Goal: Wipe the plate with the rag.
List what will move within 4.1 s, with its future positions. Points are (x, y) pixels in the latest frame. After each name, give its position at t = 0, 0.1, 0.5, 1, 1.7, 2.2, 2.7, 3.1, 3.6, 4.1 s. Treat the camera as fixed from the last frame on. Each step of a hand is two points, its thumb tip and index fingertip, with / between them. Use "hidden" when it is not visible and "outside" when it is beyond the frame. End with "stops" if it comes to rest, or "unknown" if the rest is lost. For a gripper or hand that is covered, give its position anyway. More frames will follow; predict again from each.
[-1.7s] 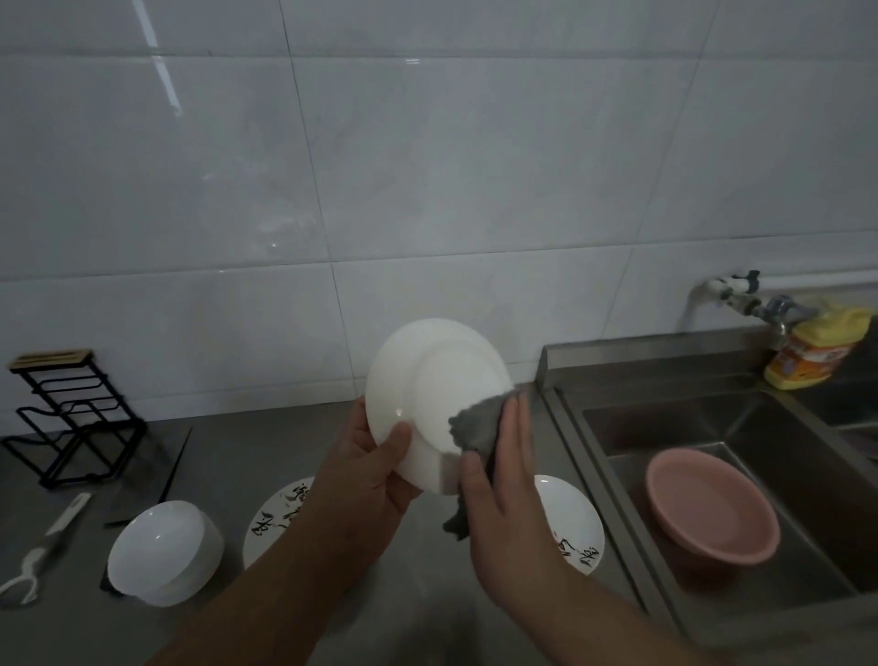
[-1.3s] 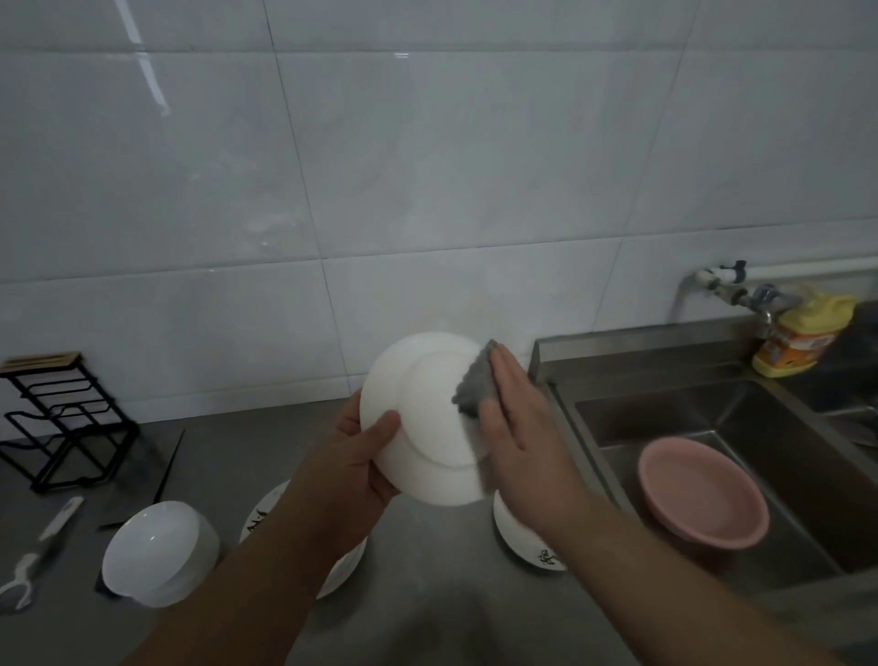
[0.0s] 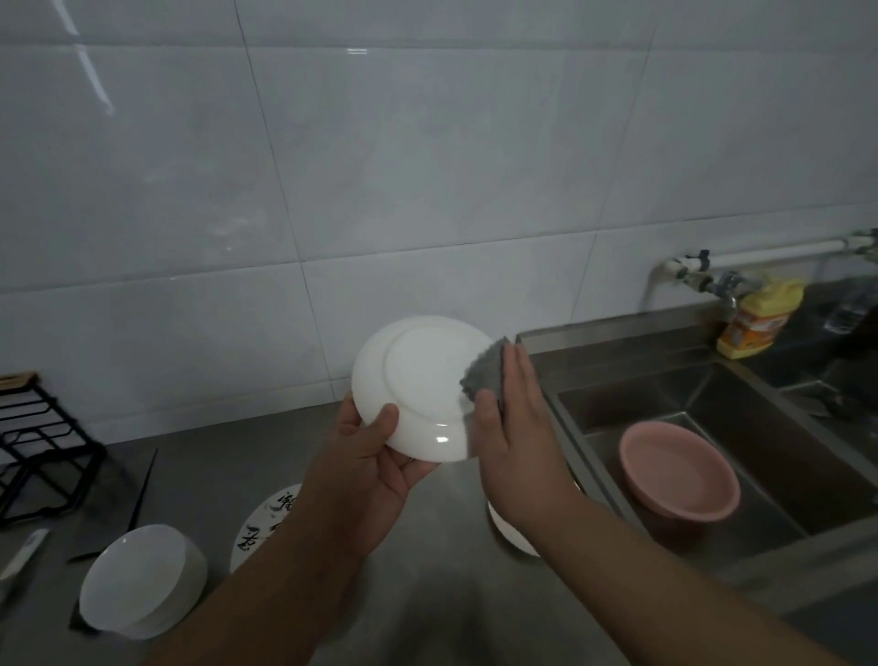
gray rag: (486, 373) (459, 408) (496, 421) (569, 577) (607, 510) (583, 489) (580, 487) (584, 478) (465, 495) (362, 526)
white plate with black calligraphy: (427, 387) (421, 387) (434, 452) (494, 542) (550, 529) (538, 509) (537, 507) (540, 506) stops
white plate with black calligraphy: (273, 530) (273, 530) (273, 530) (273, 530) (273, 530) (273, 530) (273, 530) (273, 530) (273, 530) (301, 543)
left hand: (398, 407)/(396, 364) (391, 407)/(391, 367) (385, 444)/(402, 420) (442, 503)/(448, 517) (511, 522)/(508, 516) (503, 505)/(490, 499) (503, 502)/(490, 495) (503, 496)/(484, 490) (364, 504)/(351, 494) (254, 570)/(237, 555)
right hand: (481, 390)/(512, 343) (436, 446)/(486, 375) (504, 400)/(485, 405) (563, 516)/(557, 564) (604, 520)/(594, 504) (579, 495)/(572, 474) (578, 486)/(569, 466) (581, 476)/(583, 472) (445, 494)/(454, 472) (341, 534)/(355, 502)

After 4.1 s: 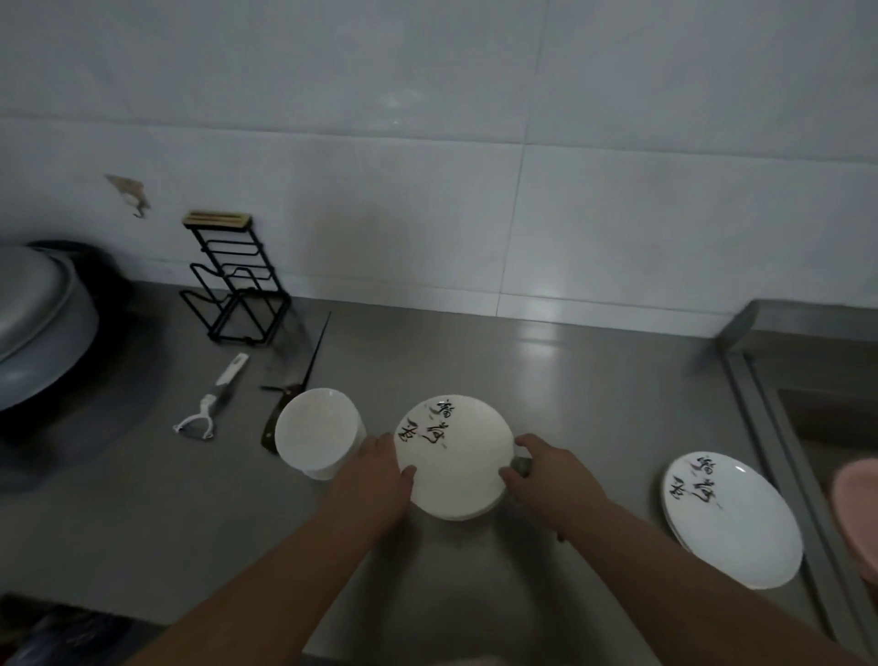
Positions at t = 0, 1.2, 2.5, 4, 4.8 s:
gray rag: (521, 466) (673, 591) (596, 552) (614, 545) (639, 578)
white plate with black calligraphy: (454, 455) (589, 571) (598, 583) (594, 581) (589, 570)
left hand: (412, 465)/(397, 444) (548, 582)/(532, 540) (557, 609)/(538, 534) (550, 609)/(538, 536) (557, 615)/(531, 540)
right hand: (501, 466)/(516, 436) (651, 594)/(654, 567) (565, 613)/(572, 540) (610, 607)/(604, 552) (616, 623)/(621, 563)

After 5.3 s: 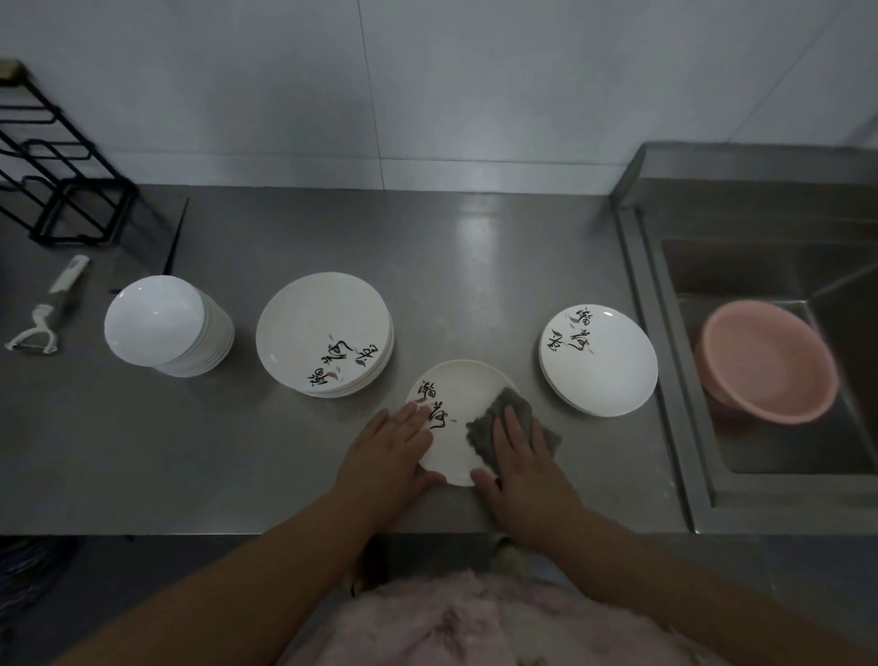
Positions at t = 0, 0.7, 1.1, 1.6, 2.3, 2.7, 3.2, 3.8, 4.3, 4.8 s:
gray rag: (506, 427) (509, 413) (506, 429) (504, 425) (501, 428) (510, 423) (521, 448) (558, 355) (560, 237) (561, 197)
white plate with black calligraphy: (466, 422) (470, 415) (470, 412) (463, 407) (463, 404) (470, 408) (469, 411) (490, 298) (476, 262) (512, 257)
left hand: (438, 481)/(424, 441) (449, 471)/(439, 438) (443, 468)/(443, 449) (447, 463)/(428, 422) (439, 462)/(437, 440) (443, 435)/(425, 391) (434, 410)/(408, 398) (397, 259)/(404, 263) (437, 260)/(432, 205) (477, 252)/(475, 192)
right hand: (472, 466)/(496, 423) (494, 440)/(505, 402) (479, 458)/(503, 418) (492, 461)/(496, 419) (488, 465)/(492, 443) (519, 404)/(525, 426) (512, 401)/(532, 422) (570, 282)/(571, 297) (615, 215)/(594, 179) (530, 245)/(585, 156)

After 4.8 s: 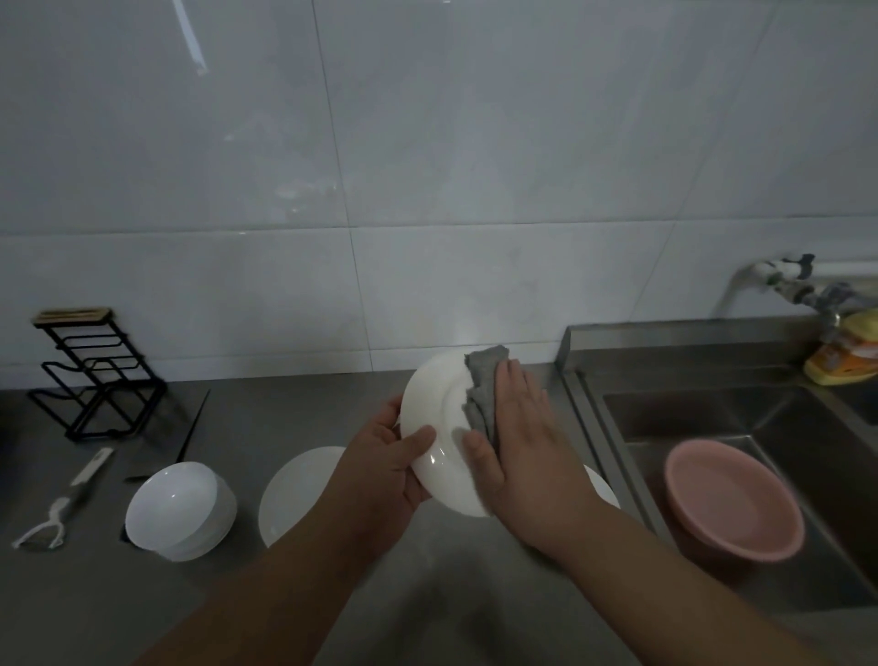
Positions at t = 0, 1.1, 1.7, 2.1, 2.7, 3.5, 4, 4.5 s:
gray rag: (484, 393) (492, 422) (519, 412) (519, 427) (541, 396) (537, 412) (524, 424) (554, 386)
white plate with black calligraphy: (460, 433) (465, 427) (474, 422) (466, 401) (487, 425) (482, 410) (476, 408) (497, 397)
left hand: (435, 432)/(433, 390) (438, 427)/(440, 386) (428, 421)/(436, 376) (418, 408)/(414, 361) (443, 401)/(449, 376) (461, 428)/(447, 378) (433, 414)/(434, 375) (470, 409)/(466, 373)
right hand: (465, 427)/(499, 364) (477, 481)/(498, 383) (545, 409)/(536, 359) (515, 446)/(544, 377) (548, 408)/(537, 347) (531, 430)/(552, 369) (515, 447)/(553, 381) (552, 393)/(563, 342)

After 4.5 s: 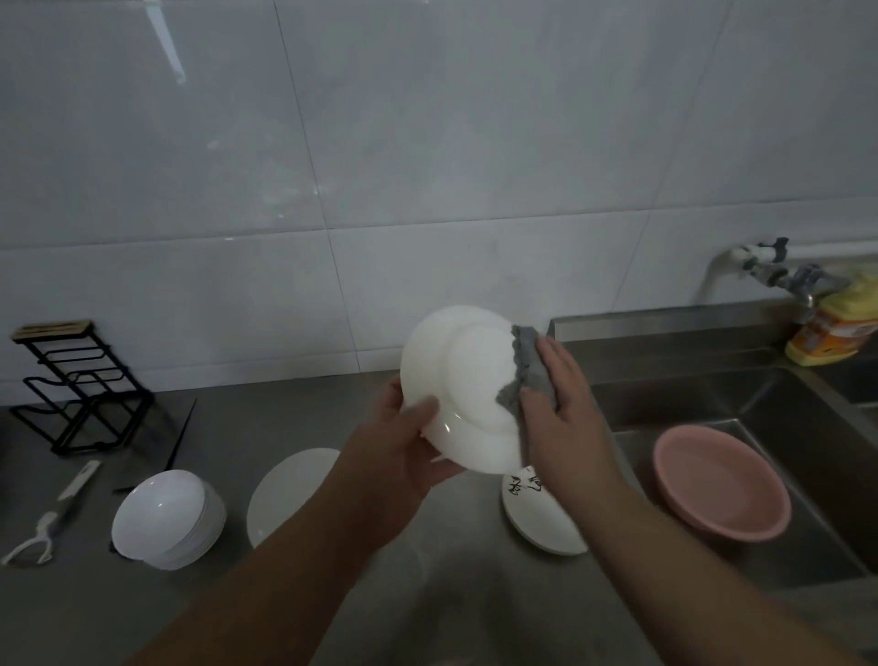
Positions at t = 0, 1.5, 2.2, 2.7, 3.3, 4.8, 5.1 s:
gray rag: (527, 376) (599, 524) (644, 508) (617, 504) (607, 493) (397, 492) (370, 496)
white plate with black calligraphy: (471, 390) (520, 494) (571, 510) (561, 501) stops
white plate with black calligraphy: (295, 497) (295, 497) (295, 497) (295, 497) (295, 497) (316, 506) (321, 506)
left hand: (442, 402)/(440, 368) (468, 466)/(471, 462) (518, 517)/(520, 507) (518, 507)/(507, 484) (517, 505)/(498, 487) (273, 522)/(250, 502) (267, 528)/(257, 503)
right hand: (525, 383)/(534, 333) (590, 469)/(585, 511) (638, 535)/(628, 506) (612, 520)/(606, 482) (600, 501)/(600, 467) (373, 501)/(393, 477) (354, 513)/(363, 481)

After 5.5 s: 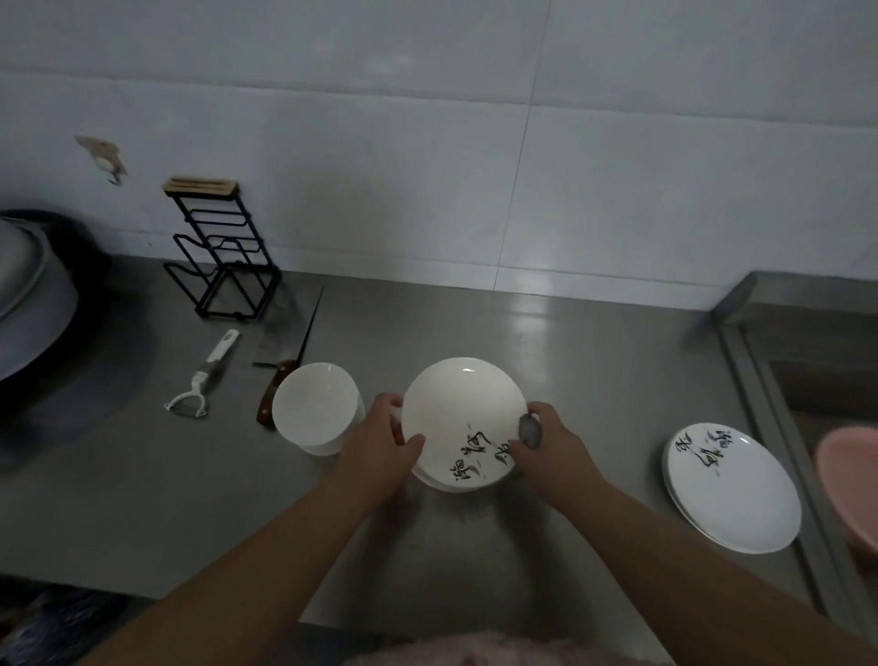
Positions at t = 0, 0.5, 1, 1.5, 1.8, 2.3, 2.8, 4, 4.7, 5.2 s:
gray rag: (530, 430) (654, 522) (666, 572) (632, 536) (591, 547) (594, 554) (623, 548) (639, 580) (629, 514) (631, 511)
white plate with black calligraphy: (464, 422) (576, 517) (590, 563) (595, 568) (594, 565) (590, 561) (588, 554) (590, 539) (587, 532) (587, 524)
left hand: (421, 438)/(405, 406) (531, 509)/(519, 504) (552, 586)/(534, 554) (561, 591)/(542, 509) (556, 596)/(546, 517) (552, 599)/(540, 521) (557, 597)/(539, 518) (571, 612)/(553, 588) (578, 607)/(572, 556) (587, 596)/(575, 530)
right hand: (515, 445)/(525, 410) (638, 533)/(639, 505) (654, 586)/(659, 542) (627, 577)/(632, 512) (584, 603)/(590, 525) (575, 619)/(589, 539) (603, 606)/(614, 538) (613, 622)/(623, 568) (620, 556)/(617, 507) (618, 549)/(613, 505)

